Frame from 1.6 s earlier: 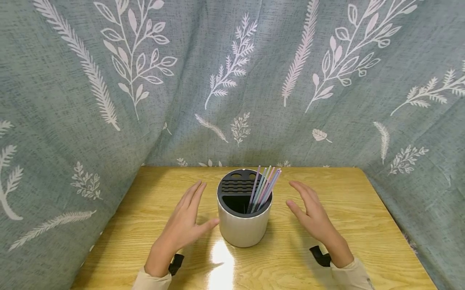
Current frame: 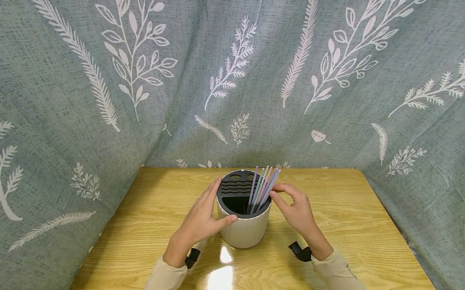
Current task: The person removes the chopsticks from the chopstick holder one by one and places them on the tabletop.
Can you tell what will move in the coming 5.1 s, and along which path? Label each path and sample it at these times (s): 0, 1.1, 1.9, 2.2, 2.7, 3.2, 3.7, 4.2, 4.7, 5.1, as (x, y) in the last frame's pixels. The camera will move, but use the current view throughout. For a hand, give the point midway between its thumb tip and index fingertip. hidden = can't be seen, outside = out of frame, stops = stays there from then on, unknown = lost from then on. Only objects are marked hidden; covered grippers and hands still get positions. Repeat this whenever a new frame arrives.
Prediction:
pink chopstick: (267, 190) (293, 167) (296, 203) (291, 213) (289, 218) (273, 221) stops
right hand: (263, 191) (296, 159) (292, 188) (284, 195) (282, 199) (285, 194) (283, 187) (273, 190) (264, 194) (265, 192)

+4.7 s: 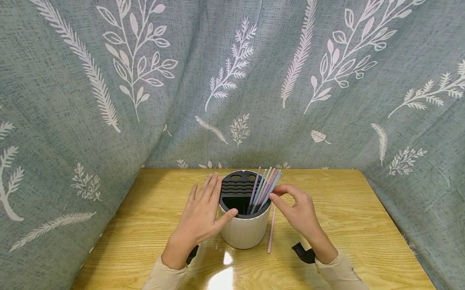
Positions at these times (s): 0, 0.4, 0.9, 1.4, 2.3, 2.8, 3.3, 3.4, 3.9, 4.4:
blue chopstick: (270, 191) (270, 192) (278, 180) (311, 167) (290, 220) (283, 223) stops
right hand: (264, 194) (265, 192) (277, 178) (316, 160) (284, 199) (288, 199) (285, 188) (284, 187) (272, 186) (264, 190)

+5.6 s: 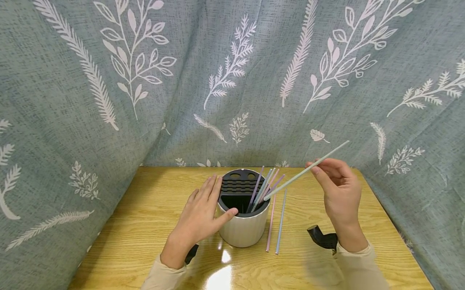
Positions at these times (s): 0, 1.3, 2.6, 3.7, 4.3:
pale green chopstick: (306, 170) (293, 218) (280, 221) stops
purple chopstick: (270, 193) (270, 193) (270, 193) (270, 191) (282, 179)
right hand: (307, 165) (288, 200) (283, 188) (263, 194) (277, 181)

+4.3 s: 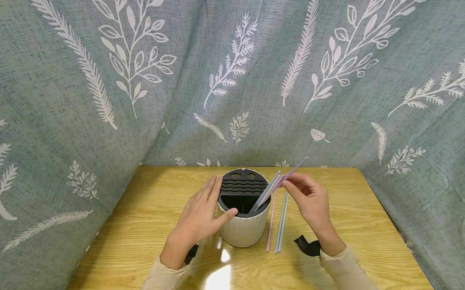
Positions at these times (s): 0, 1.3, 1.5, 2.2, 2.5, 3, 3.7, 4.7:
purple chopstick: (283, 180) (303, 203) (299, 211) (287, 218) stops
blue chopstick: hidden hidden hidden hidden hidden hidden (267, 192) (286, 178)
right hand: (277, 181) (299, 189) (294, 195) (292, 197) (289, 192) (279, 188) (263, 192) (283, 177)

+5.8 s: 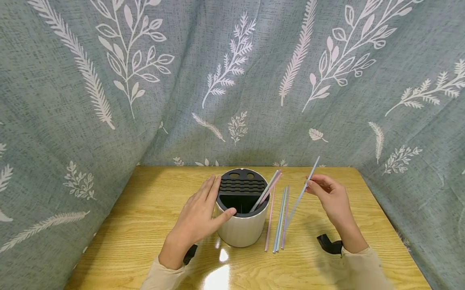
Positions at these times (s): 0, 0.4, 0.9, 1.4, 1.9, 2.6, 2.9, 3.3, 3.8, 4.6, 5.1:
blue chopstick: (302, 193) (298, 213) (292, 219) stops
pink chopstick: (268, 190) (268, 190) (268, 190) (268, 190) (268, 190) (268, 191) (268, 190) (275, 185) (292, 177) (312, 184) (294, 210)
right hand: (300, 180) (293, 193) (291, 195) (288, 191) (278, 188) (262, 193) (263, 191) (271, 184) (294, 173) (308, 177) (291, 193)

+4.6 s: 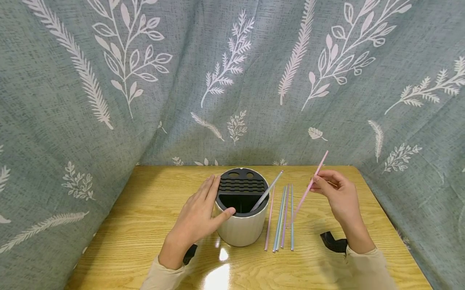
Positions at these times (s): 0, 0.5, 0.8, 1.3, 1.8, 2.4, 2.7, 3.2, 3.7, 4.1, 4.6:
pink chopstick: (311, 184) (294, 210) (292, 214) (286, 218) stops
pale green chopstick: (267, 191) (267, 191) (267, 191) (267, 191) (267, 191) (267, 191) (268, 191) (267, 190) (275, 184) (296, 176) (319, 176)
right hand: (308, 176) (291, 192) (287, 195) (289, 194) (280, 185) (268, 187) (263, 191) (263, 190) (277, 176) (303, 168) (325, 167)

